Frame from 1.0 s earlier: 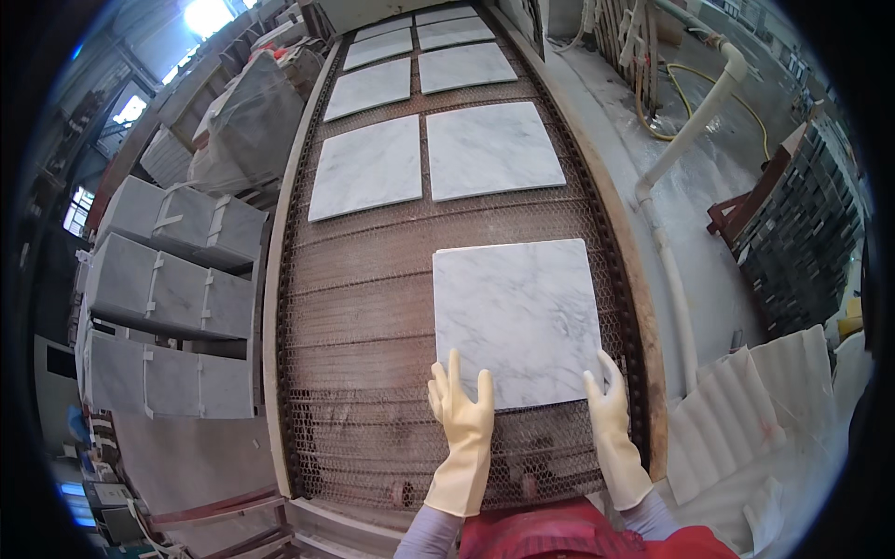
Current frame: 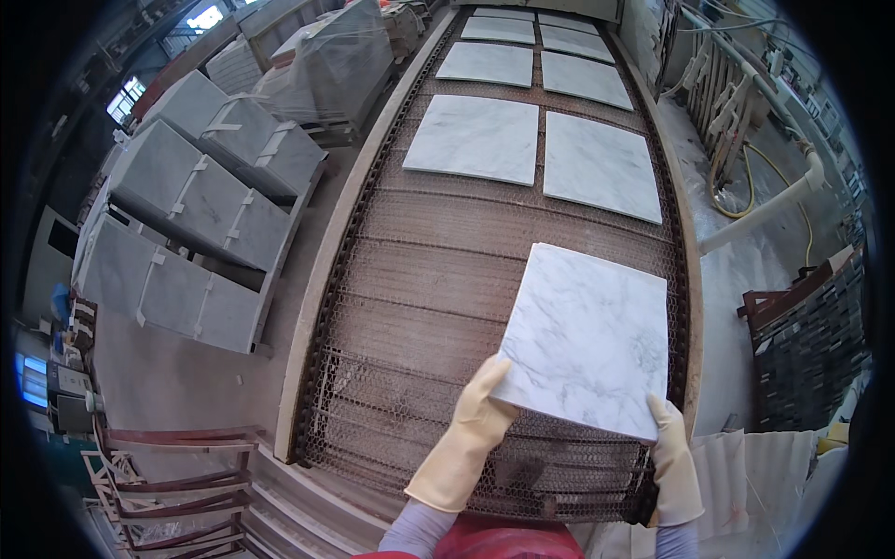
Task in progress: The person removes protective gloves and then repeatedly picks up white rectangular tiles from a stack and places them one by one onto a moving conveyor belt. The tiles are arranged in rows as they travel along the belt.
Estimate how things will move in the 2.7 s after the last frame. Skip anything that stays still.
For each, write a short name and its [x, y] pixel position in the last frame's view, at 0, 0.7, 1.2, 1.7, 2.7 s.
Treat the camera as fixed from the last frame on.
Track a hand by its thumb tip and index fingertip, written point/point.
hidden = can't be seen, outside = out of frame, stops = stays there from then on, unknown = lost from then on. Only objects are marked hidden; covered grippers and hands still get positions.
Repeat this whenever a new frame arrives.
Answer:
white marble tile with dark veins: [587, 337] [440, 288] [443, 284] [443, 284] [442, 273]
white marble tile with faint streaks: hidden [589, 331] [588, 329] [597, 311] [595, 306]
left hand: [502, 366]/[532, 349] [343, 323]/[365, 309] [488, 364]/[486, 337] [542, 376]/[563, 348] [450, 338]/[452, 312]
right hand: [651, 392]/[640, 394] [489, 344]/[495, 350] [586, 421]/[598, 388] [602, 393]/[612, 356] [495, 351]/[486, 322]

